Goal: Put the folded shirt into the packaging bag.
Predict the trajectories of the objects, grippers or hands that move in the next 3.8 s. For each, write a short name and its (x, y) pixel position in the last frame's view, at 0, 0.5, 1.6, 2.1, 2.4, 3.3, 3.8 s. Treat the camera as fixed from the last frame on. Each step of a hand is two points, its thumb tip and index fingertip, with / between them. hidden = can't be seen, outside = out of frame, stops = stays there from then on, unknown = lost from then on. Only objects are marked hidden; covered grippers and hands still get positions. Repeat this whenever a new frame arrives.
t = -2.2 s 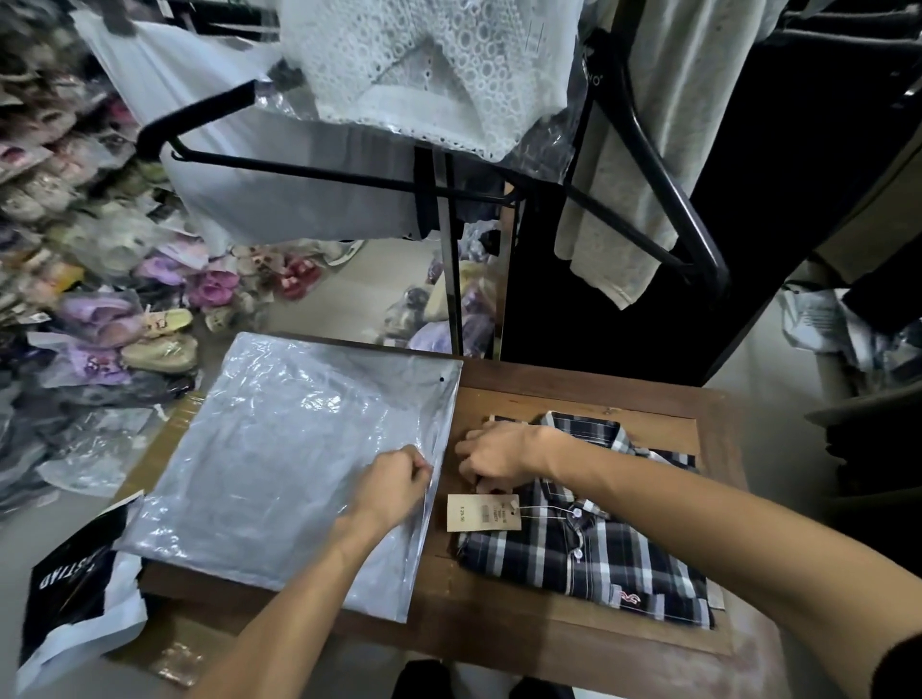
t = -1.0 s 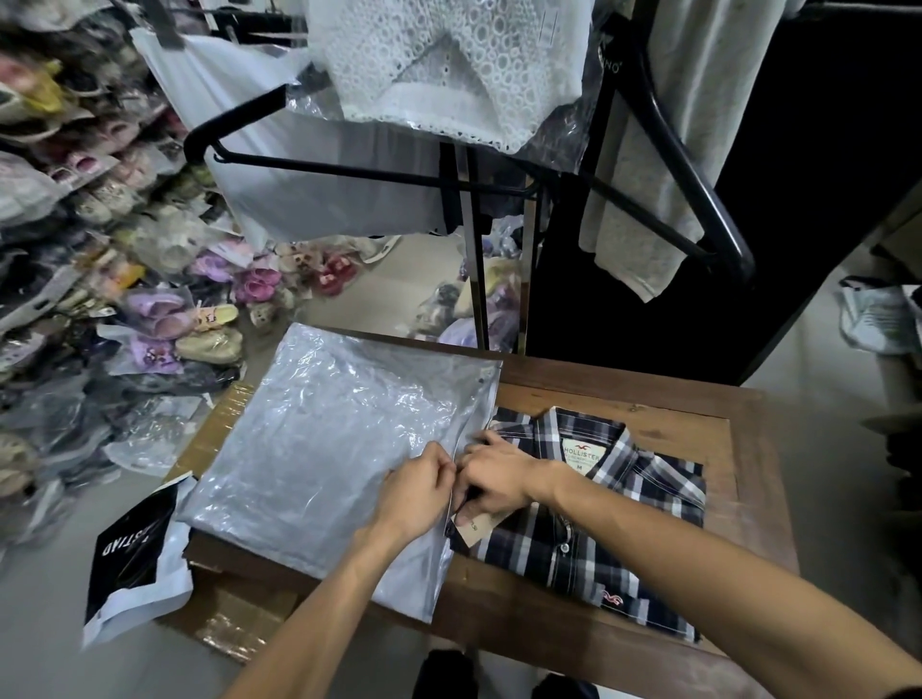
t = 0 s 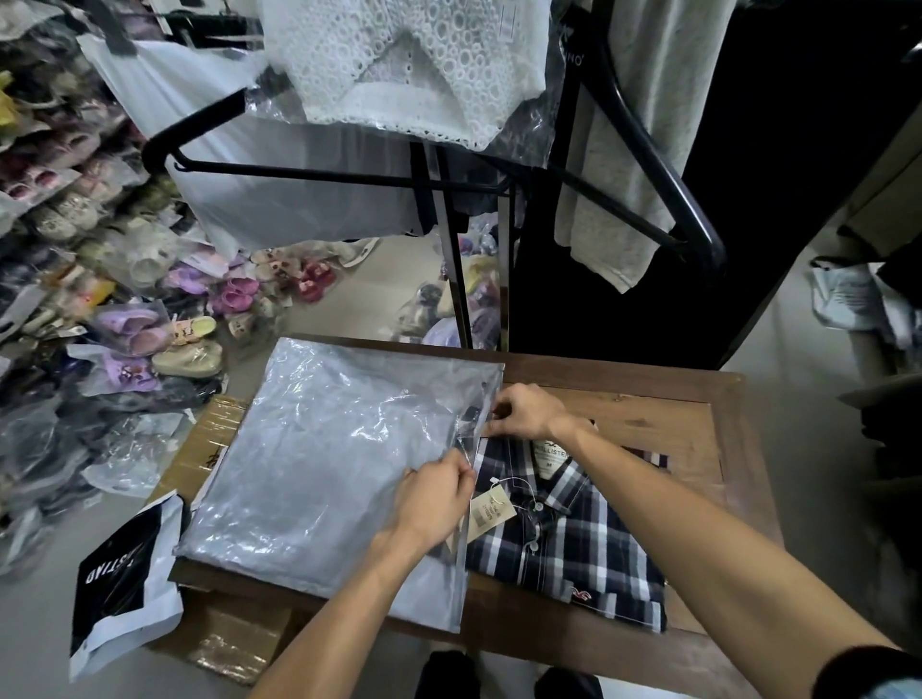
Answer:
folded dark plaid shirt: (562, 519) (550, 503) (511, 494) (495, 482) (480, 489) (463, 489) (419, 482)
left hand: (468, 465)/(470, 473) (478, 463)/(479, 475) (482, 468)/(481, 478) (487, 479)/(484, 487) (488, 476)/(486, 487) (493, 466)/(494, 476) (496, 471)/(494, 480)
right hand: (471, 434)/(482, 422) (526, 428)/(532, 429) (537, 441)/(537, 439) (524, 428)/(524, 427) (516, 436)/(517, 434) (545, 502)/(555, 488) (559, 442)/(538, 470)

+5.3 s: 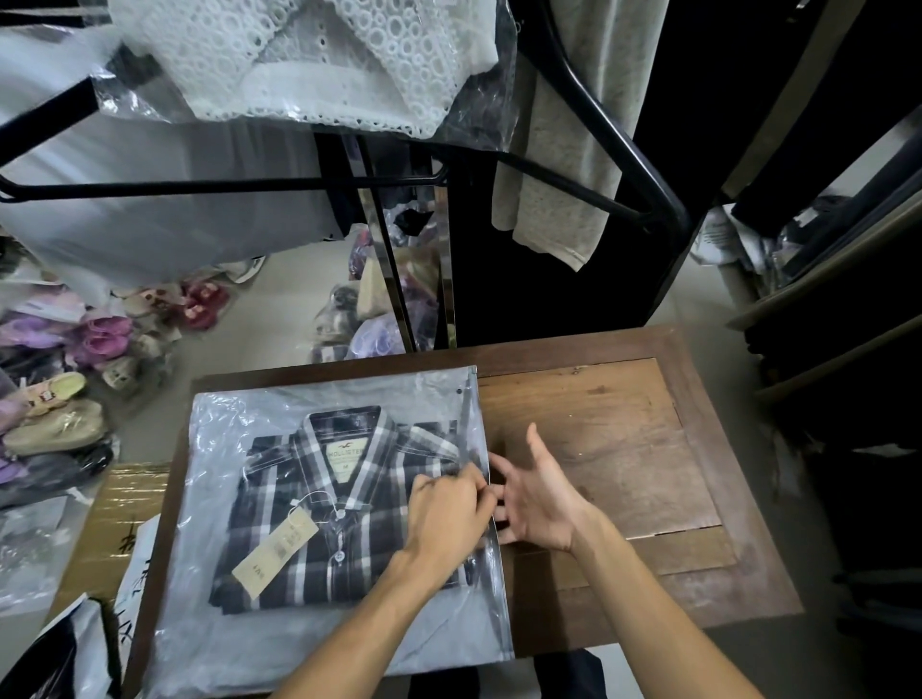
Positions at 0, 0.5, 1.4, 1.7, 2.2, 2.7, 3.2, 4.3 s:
translucent grey plastic packaging bag: (334, 526) (336, 524) (335, 518) (340, 525) (339, 520) (337, 514) (338, 506) (333, 539)
left hand: (490, 478)/(485, 486) (438, 448)/(435, 423) (451, 406)/(460, 374) (436, 407)/(461, 376) (465, 418)/(464, 372) (470, 439)/(464, 372) (473, 437)/(463, 371) (465, 613)/(482, 493)
right hand: (534, 425)/(473, 454) (486, 413)/(464, 433) (471, 374)/(470, 383) (474, 369)/(476, 380) (479, 408)/(477, 419) (477, 437)/(475, 447) (498, 480)/(491, 486) (501, 545)/(497, 546)

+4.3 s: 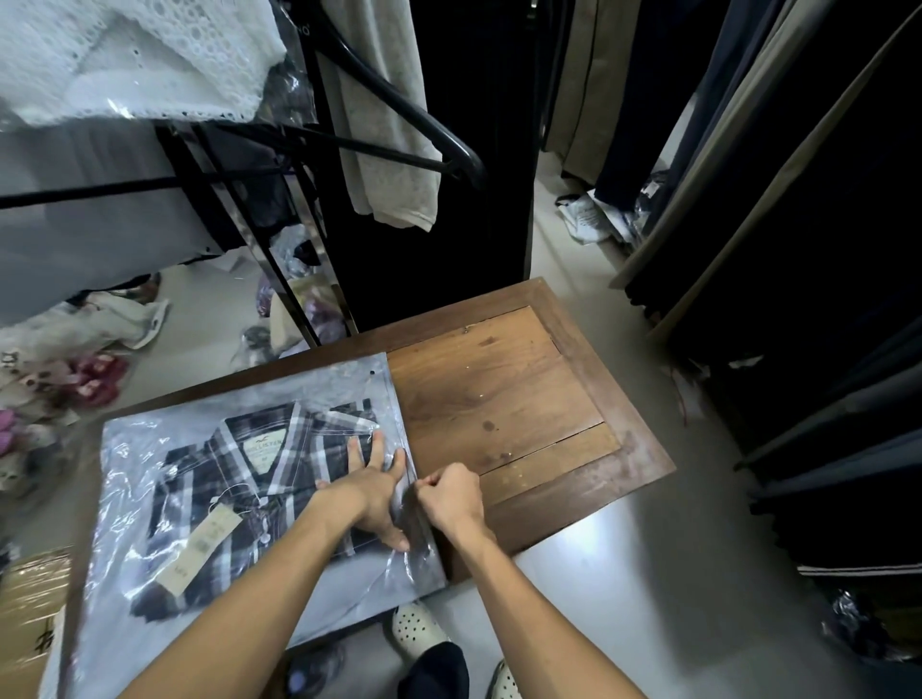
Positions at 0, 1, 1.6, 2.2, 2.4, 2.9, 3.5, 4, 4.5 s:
folded dark plaid shirt: (265, 507) (265, 507) (265, 507) (275, 495) (277, 496) (258, 499) (230, 506) (215, 511) (216, 513)
translucent grey plastic packaging bag: (259, 519) (256, 525) (263, 520) (265, 509) (266, 512) (240, 522) (223, 523) (210, 525) (211, 528)
left hand: (400, 552)/(401, 450) (411, 558)/(400, 449) (409, 557)/(400, 450) (335, 472)/(353, 423) (325, 453)/(331, 420) (261, 438)/(266, 416) (195, 495)/(156, 470) (173, 503)/(133, 477) (118, 536)/(95, 517)
right hand: (422, 484)/(420, 489) (443, 540)/(446, 545) (444, 576)/(457, 581) (339, 552)/(345, 536) (291, 542)/(300, 539) (230, 518)/(286, 475) (220, 540)/(219, 470) (209, 509)/(233, 457) (300, 472)/(311, 446)

